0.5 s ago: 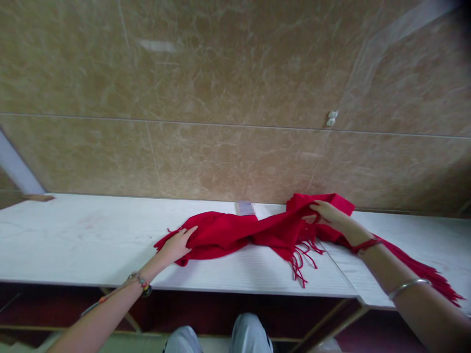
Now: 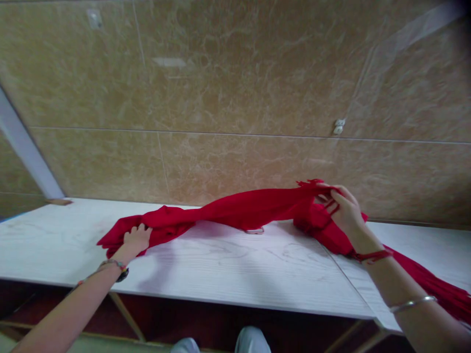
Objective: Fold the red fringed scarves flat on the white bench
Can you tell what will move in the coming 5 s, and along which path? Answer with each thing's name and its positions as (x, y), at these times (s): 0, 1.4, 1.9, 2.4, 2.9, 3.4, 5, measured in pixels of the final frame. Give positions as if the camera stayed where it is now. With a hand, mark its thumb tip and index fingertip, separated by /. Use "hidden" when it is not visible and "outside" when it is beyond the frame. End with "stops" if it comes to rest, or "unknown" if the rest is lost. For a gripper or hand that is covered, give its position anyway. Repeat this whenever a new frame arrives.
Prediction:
red fringed scarf: (217, 210) (215, 264) (202, 263) (192, 259) (189, 263) (186, 263) (197, 260)
left hand: (147, 234)/(152, 229) (214, 233)/(215, 222) (157, 223)/(157, 215) (137, 228)/(132, 222) (202, 242)/(206, 230) (217, 239)/(220, 228) (215, 227)/(215, 219)
right hand: (330, 192)/(329, 191) (273, 246)/(275, 235) (264, 242)/(264, 230) (217, 255)/(215, 242) (269, 248)/(272, 237) (287, 237)/(284, 234) (299, 244)/(296, 241)

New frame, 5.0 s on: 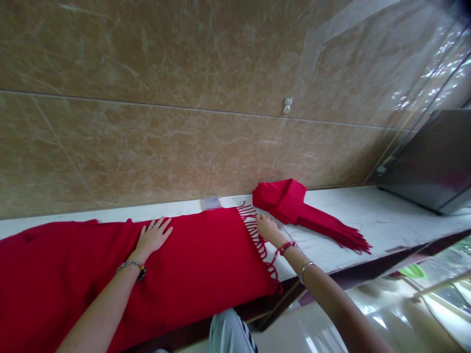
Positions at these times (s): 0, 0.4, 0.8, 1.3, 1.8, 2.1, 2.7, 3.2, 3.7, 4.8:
red fringed scarf: (147, 277) (150, 276) (152, 277) (151, 281) (155, 282) (155, 284) (154, 286) (155, 284) (154, 282) (151, 277)
left hand: (170, 229)/(169, 219) (168, 229)/(168, 219) (168, 228)/(168, 219) (181, 233)/(182, 222) (187, 240)/(189, 228) (187, 239)/(188, 227) (190, 247)/(194, 234) (189, 247)/(193, 235) (190, 248)/(195, 236) (198, 253)/(197, 237)

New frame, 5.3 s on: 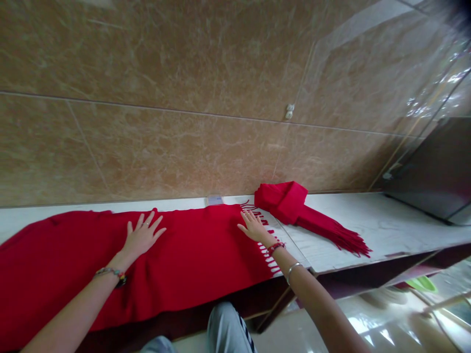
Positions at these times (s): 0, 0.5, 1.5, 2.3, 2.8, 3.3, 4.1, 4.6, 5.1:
red fringed scarf: (147, 267) (136, 273) (137, 271) (128, 255) (130, 264) (128, 270) (138, 264) (139, 260) (140, 259)
left hand: (161, 232)/(159, 220) (118, 241)/(115, 230) (140, 225)/(143, 220) (116, 217)/(121, 216) (88, 273)/(96, 267) (125, 273)/(118, 271) (184, 253)/(188, 237) (197, 248)/(201, 233) unknown
right hand: (239, 228)/(241, 216) (232, 231)/(234, 220) (232, 212)/(231, 208) (257, 208)/(253, 207) (267, 245)/(262, 249) (268, 244)/(256, 247) (246, 243)/(243, 236) (253, 226)/(249, 224) (263, 231)/(260, 231)

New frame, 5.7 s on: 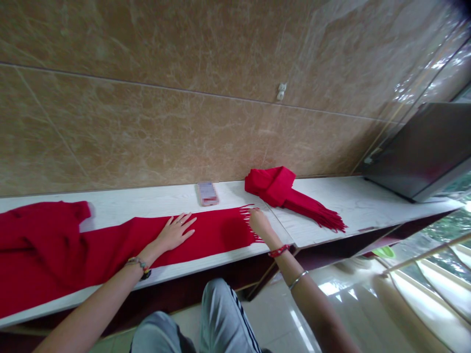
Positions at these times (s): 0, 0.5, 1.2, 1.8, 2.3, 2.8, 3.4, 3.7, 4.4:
right hand: (255, 219)/(252, 217) (258, 218)/(252, 213) (251, 227)/(246, 223) (267, 233)/(262, 232) (273, 237)/(268, 242) (268, 234)/(265, 239) (232, 225)/(230, 213) (239, 221)/(238, 209) (214, 229)/(213, 217)

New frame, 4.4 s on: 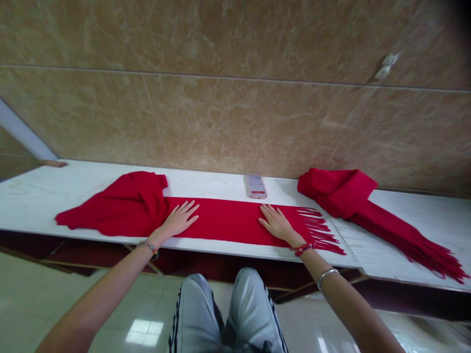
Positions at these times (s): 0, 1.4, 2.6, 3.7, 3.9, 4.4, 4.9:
left hand: (196, 217)/(198, 205) (232, 236)/(239, 237) (233, 243)/(238, 247) (245, 229)/(247, 230) (242, 230)/(245, 230) (241, 229)/(246, 230) (247, 240)/(246, 242)
right hand: (259, 219)/(259, 207) (289, 243)/(286, 246) (294, 248)/(286, 250) (291, 227)/(284, 227) (293, 232)/(286, 233) (296, 234)/(288, 234) (293, 243)/(285, 241)

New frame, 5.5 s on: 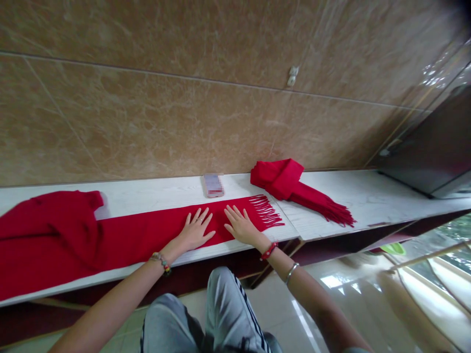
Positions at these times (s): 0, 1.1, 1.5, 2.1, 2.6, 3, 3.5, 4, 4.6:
red fringed scarf: (138, 236) (139, 240) (138, 243) (126, 248) (118, 250) (123, 247) (132, 244) (129, 244) (134, 243)
left hand: (214, 234)/(213, 217) (214, 235)/(210, 217) (159, 230)/(160, 217) (106, 242)/(106, 231) (39, 230)/(27, 226) (13, 235)/(15, 223) (140, 233)/(144, 218) (151, 247)/(160, 231) (146, 260)/(154, 242)
right hand: (226, 227)/(225, 212) (253, 206)/(254, 198) (189, 227)/(189, 214) (182, 235)/(179, 222) (182, 234)/(179, 221) (181, 233)/(179, 220) (182, 232)/(181, 220) (181, 246)/(172, 236) (182, 252)/(173, 240)

